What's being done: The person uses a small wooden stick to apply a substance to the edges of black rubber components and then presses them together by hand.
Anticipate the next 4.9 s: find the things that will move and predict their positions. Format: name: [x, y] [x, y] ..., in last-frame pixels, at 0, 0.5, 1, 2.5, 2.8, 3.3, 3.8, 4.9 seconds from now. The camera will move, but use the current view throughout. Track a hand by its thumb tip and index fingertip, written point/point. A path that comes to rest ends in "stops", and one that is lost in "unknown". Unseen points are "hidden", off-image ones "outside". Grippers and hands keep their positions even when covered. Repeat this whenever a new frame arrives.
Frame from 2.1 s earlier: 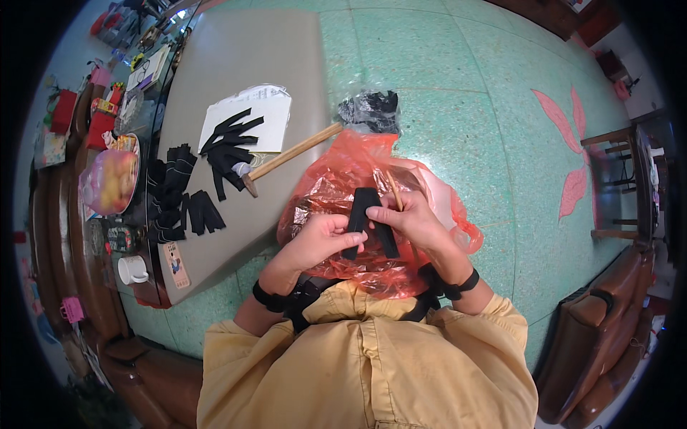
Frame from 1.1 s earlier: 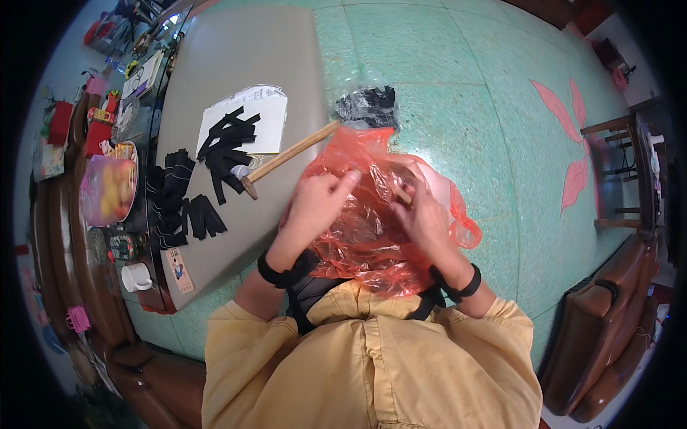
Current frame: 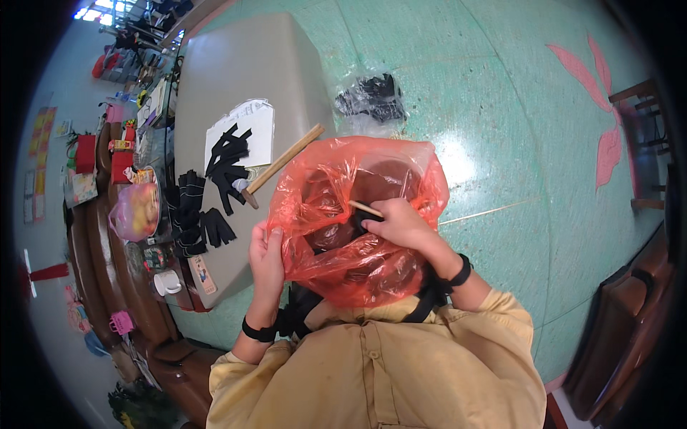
black V-shaped rubber piece: [364, 218] [354, 228] [339, 207] [341, 207] [318, 195] [302, 193] [300, 208] [320, 192]
thin wooden stick: [376, 212] [370, 227] [347, 223] [349, 210] [330, 199] [311, 201] [307, 205] [326, 196]
left hand: [279, 232]/[279, 215] [343, 220]/[347, 203] [315, 196]/[319, 184] [325, 205]/[328, 199] [305, 197]/[306, 184] [281, 190]/[292, 188] [289, 193]/[293, 194] [299, 187]/[307, 180]
right hand: [368, 225]/[377, 217] [362, 235]/[348, 217] [356, 230]/[366, 232] [350, 212]/[357, 232] [330, 200]/[337, 222] [310, 207]/[320, 210] [311, 212]/[321, 211] [328, 202]/[338, 206]

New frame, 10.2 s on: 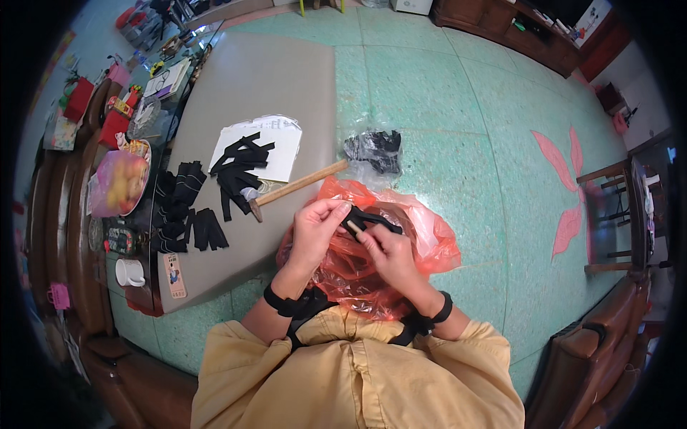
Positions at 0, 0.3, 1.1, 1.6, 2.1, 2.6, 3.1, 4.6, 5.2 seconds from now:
black V-shaped rubber piece: [362, 220] [358, 220] [366, 219] [373, 234] [364, 236] [370, 243] [366, 243] [364, 253] [370, 254]
thin wooden stick: [356, 228] hidden hidden [411, 209] [408, 220] [414, 230] [412, 224] [413, 231] [392, 249]
left hand: [345, 206]/[350, 204] [360, 213]/[362, 203] [349, 206]/[353, 201] [370, 225]/[372, 214] [358, 226]/[361, 214] [351, 238]/[364, 223] [361, 233]/[363, 222] [351, 240]/[355, 229] [361, 242]/[358, 223]
right hand: [362, 235]/[367, 237] [362, 230]/[368, 233] [382, 234]/[390, 227] [381, 219]/[381, 219] [381, 220]/[379, 220] [384, 227]/[381, 226] [383, 227]/[377, 223] [380, 236]/[379, 228] [388, 255]/[388, 243]

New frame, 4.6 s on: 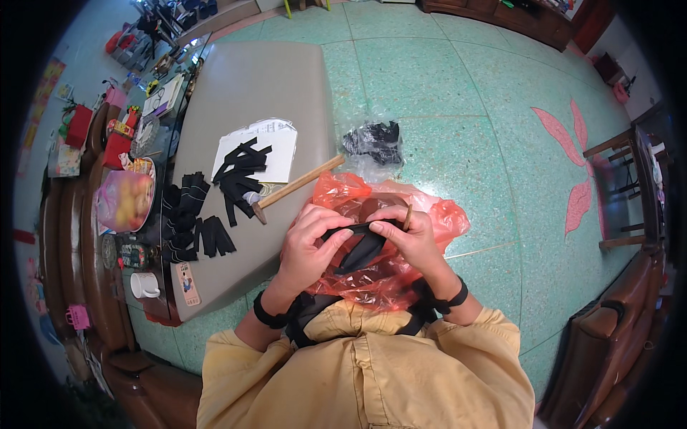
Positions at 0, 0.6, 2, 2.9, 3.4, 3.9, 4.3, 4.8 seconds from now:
black V-shaped rubber piece: [360, 245] [364, 245] [358, 257] [357, 227] [356, 237] [363, 238] [362, 234] [365, 258]
thin wooden stick: [407, 219] [386, 238] [380, 244] [382, 198] [376, 233] [379, 225] [394, 228] [413, 260]
left hand: [345, 232]/[347, 222] [354, 234]/[350, 215] [352, 227]/[352, 220] [351, 231]/[351, 229] [354, 220]/[355, 217] [356, 221]/[356, 220] [348, 219]/[350, 215] [343, 245]/[349, 239]
right hand: [374, 226]/[372, 218] [382, 244]/[381, 233] [369, 243]/[367, 233] [364, 219]/[367, 216] [374, 234]/[372, 222] [373, 227]/[373, 218] [385, 225]/[382, 218] [392, 261]/[386, 249]

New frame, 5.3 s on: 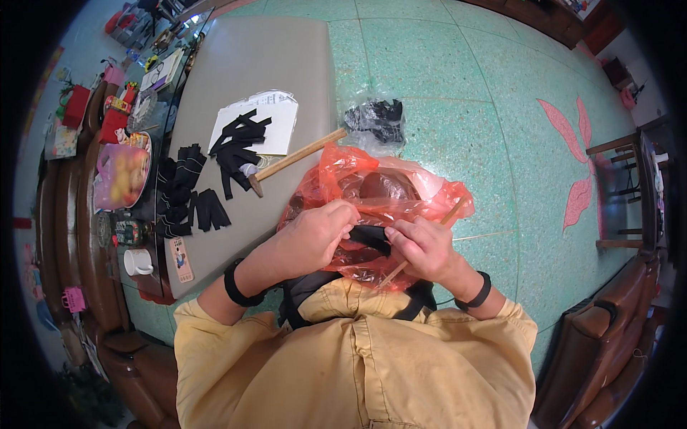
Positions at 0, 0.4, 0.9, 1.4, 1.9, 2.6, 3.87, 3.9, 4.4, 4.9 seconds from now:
black V-shaped rubber piece: [369, 237] [367, 241] [369, 249] [367, 232] [371, 227] [368, 223] [355, 236] [354, 236] [369, 204] [372, 196]
thin wooden stick: [421, 245] [424, 246] [444, 229] [423, 238] [422, 230] [418, 228] [416, 229] [411, 230] [415, 221] [410, 190]
left hand: [348, 226]/[354, 223] [348, 232]/[355, 227] [353, 241]/[360, 235] [345, 227]/[350, 221] [351, 223]/[358, 216] [360, 216]/[364, 211] [360, 223]/[359, 217] [361, 224]/[360, 219] [360, 207]/[364, 210] [363, 195]/[373, 190]
right hand: [396, 241]/[393, 233] [396, 245]/[397, 238] [397, 247]/[399, 242] [397, 232]/[407, 224] [396, 228]/[402, 226] [390, 224]/[395, 227] [391, 227]/[394, 227] [389, 233]/[392, 231] [393, 220]/[394, 222] [385, 206]/[381, 197]

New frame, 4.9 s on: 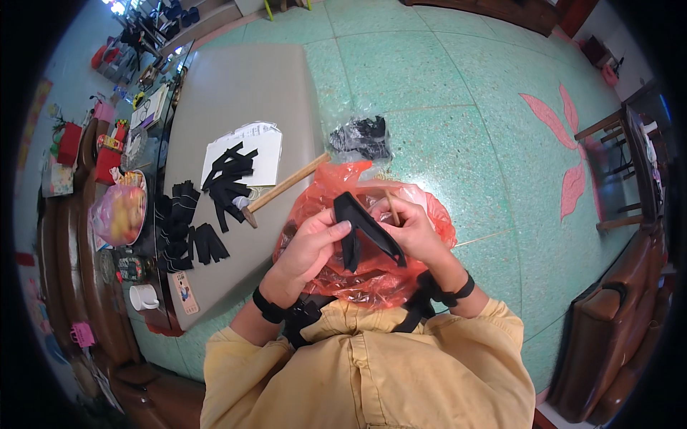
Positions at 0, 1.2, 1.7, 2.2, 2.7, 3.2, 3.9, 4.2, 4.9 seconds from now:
left hand: [346, 221]/[356, 214] [357, 226]/[352, 215] [352, 227]/[351, 218] [355, 227]/[350, 227] [355, 220]/[347, 216] [352, 222]/[357, 222] [358, 229]/[362, 228] [363, 232]/[367, 233] [343, 217]/[347, 217]
right hand: [369, 228]/[365, 219] [369, 221]/[370, 218] [369, 221]/[372, 222] [368, 221]/[374, 221] [367, 217]/[374, 212] [363, 223]/[366, 221] [372, 234]/[372, 238] [368, 235]/[370, 243] [392, 228]/[379, 231]

